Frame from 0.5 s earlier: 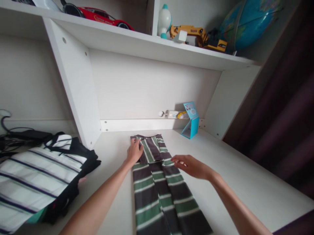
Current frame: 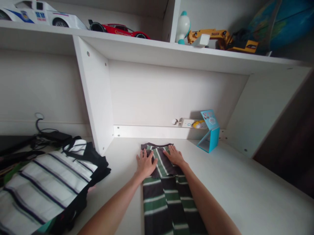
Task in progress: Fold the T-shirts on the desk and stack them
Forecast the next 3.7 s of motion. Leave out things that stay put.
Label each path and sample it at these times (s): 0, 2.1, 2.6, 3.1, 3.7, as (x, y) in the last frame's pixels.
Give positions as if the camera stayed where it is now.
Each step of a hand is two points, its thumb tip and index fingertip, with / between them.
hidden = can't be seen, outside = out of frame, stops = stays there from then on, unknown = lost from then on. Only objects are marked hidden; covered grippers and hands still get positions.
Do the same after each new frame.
green and dark gray striped T-shirt: (167, 189) outside (173, 192) (170, 190) (174, 209)
left hand: (156, 159)/(152, 151) outside (151, 162)/(148, 164) (150, 161)/(152, 159) (137, 161)/(141, 157)
right hand: (164, 153)/(167, 147) outside (181, 161)/(182, 161) (182, 159)/(183, 158) outside

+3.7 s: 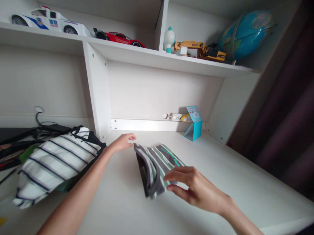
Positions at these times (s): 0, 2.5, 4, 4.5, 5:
green and dark gray striped T-shirt: (159, 166) (237, 170) (238, 168) stops
white T-shirt with thin black stripes: (56, 163) (56, 163) (168, 196) (166, 195) (174, 196)
left hand: (133, 143)/(137, 140) (128, 152)/(131, 154) (172, 227)/(166, 206) (106, 146)/(107, 152) unknown
right hand: (171, 180)/(165, 176) (238, 186)/(239, 184) (214, 194)/(222, 202) unknown

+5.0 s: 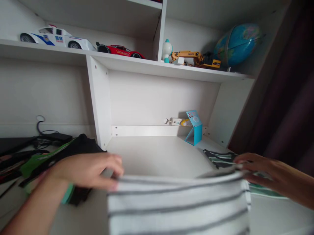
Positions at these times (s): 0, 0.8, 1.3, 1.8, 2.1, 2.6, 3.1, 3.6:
white T-shirt with thin black stripes: (179, 206) (169, 183) (166, 184) (169, 181) (168, 181) (168, 181) (166, 192) (160, 177)
right hand: (230, 165)/(227, 163) (244, 198)/(234, 194) (190, 170)/(186, 165) (230, 207)/(223, 196) (228, 202)/(225, 199) (227, 189)/(224, 183) (230, 196)/(222, 193) (191, 152)/(194, 151)

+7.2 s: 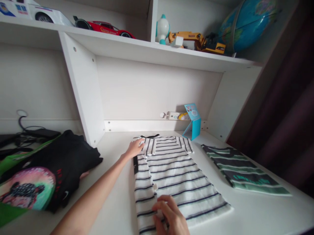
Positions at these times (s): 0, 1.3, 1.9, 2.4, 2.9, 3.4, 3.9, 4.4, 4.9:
white T-shirt with thin black stripes: (173, 176) (172, 179) (173, 184) (173, 186) (173, 184) (170, 180) (159, 188) (159, 188) (159, 179)
left hand: (143, 144)/(145, 141) (140, 147)/(142, 145) (140, 149)/(142, 146) (141, 150)/(142, 145) (143, 152)/(143, 147) (142, 150)/(145, 145) (138, 145)/(139, 138) (140, 146)/(143, 145) (140, 148)/(142, 143)
right hand: (157, 215)/(152, 214) (140, 228)/outside outside outside (189, 169)/(187, 164) (185, 141)/(187, 140) (144, 166)/(144, 154) (198, 224)/(184, 208) (163, 141)/(166, 141)

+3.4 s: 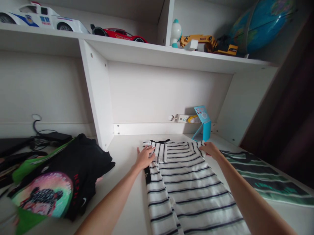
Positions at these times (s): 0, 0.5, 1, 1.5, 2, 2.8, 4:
white T-shirt with thin black stripes: (185, 186) (176, 195) (177, 195) (174, 185) (172, 181) stops
left hand: (154, 154)/(156, 148) (150, 148)/(151, 141) (152, 149)/(154, 148) (152, 151)/(153, 146) (153, 152)/(154, 146) (154, 154)/(155, 150) (155, 143)/(155, 145)
right hand: (198, 144)/(200, 143) (160, 170)/(158, 157) outside/(209, 218) (175, 144)/(177, 144) (174, 142)/(177, 141) (175, 146)/(177, 146) (173, 143)/(175, 141)

